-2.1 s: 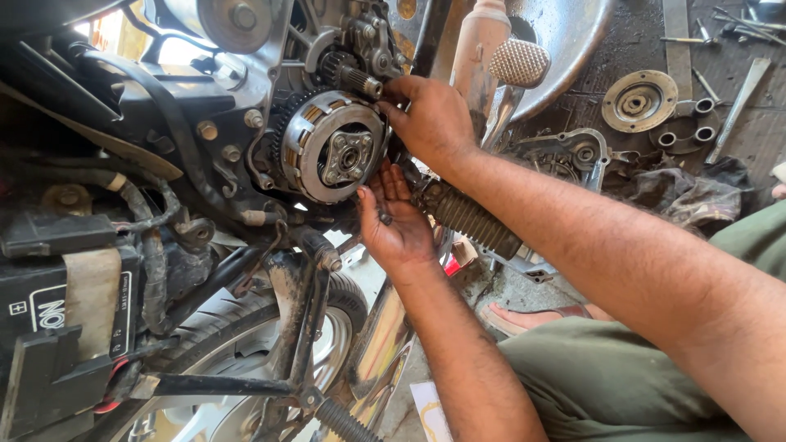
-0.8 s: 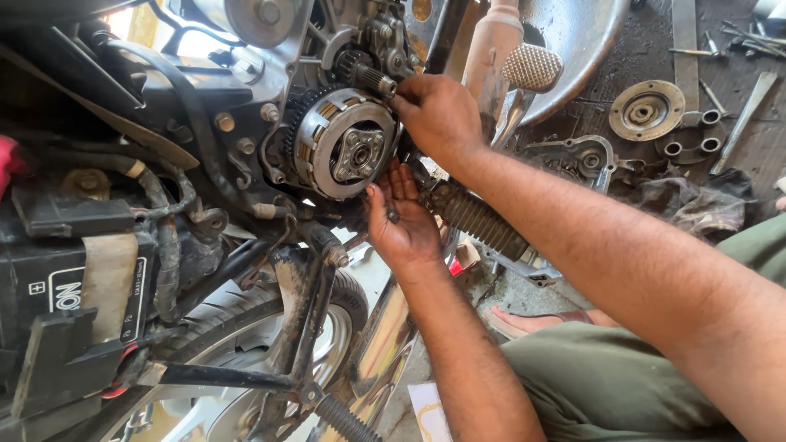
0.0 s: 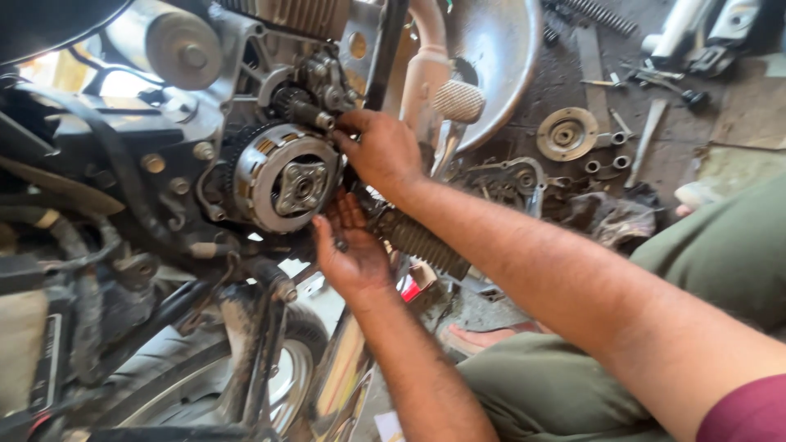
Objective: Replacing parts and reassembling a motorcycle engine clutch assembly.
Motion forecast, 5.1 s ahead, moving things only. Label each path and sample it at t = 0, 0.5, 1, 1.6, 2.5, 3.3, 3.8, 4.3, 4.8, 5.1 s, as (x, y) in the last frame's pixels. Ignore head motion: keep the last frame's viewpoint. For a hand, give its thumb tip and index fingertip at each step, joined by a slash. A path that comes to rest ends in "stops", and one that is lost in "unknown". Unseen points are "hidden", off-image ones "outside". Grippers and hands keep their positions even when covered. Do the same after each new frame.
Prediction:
left hand: (314, 219)/(317, 197) (316, 215)/(317, 194) (318, 216)/(319, 198) (313, 216)/(302, 203) (306, 212)/(299, 199) (302, 218)/(291, 207) (304, 217)/(294, 204) stops
right hand: (335, 134)/(340, 124) (339, 129)/(344, 125) (338, 133)/(342, 125) (345, 125)/(351, 125) (363, 134)/(368, 140) (450, 218)/(428, 209) (448, 232)/(431, 230) (446, 258)/(430, 262) (424, 196)/(431, 201) (428, 196)/(420, 189)

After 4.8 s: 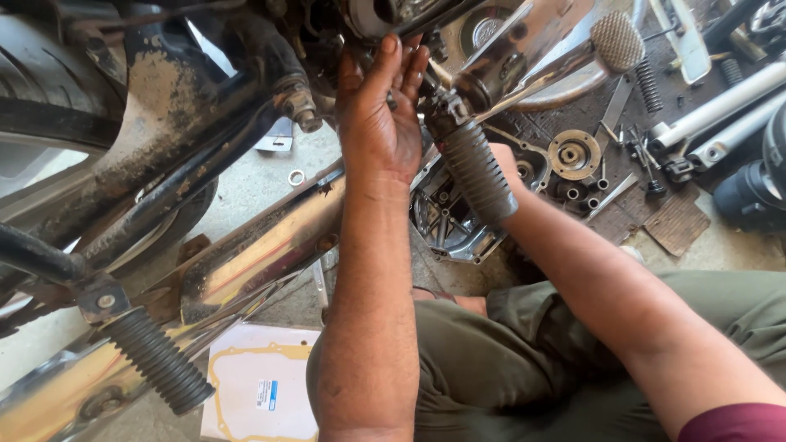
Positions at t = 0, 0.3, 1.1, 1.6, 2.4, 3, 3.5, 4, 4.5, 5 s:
small metal bolt: hidden hidden hidden (501, 166) (412, 55) hidden hidden hidden hidden hidden
left hand: (391, 50)/(371, 24) (402, 48)/(377, 22) (403, 45)/(381, 18) (385, 45)/(380, 31) (382, 53)/(372, 32) (380, 55)/(372, 35) (377, 61)/(378, 60) (384, 61)/(388, 47) (383, 62)/(386, 50) (377, 58)/(382, 48)
right hand: (450, 145)/(450, 155) (449, 148)/(446, 136) (458, 145)/(454, 156) (507, 166)/(502, 164) (420, 50)/(418, 41) (406, 46)/(405, 40) (412, 41)/(413, 37) (416, 46)/(418, 47) (416, 50)/(420, 55) (417, 55)/(420, 55)

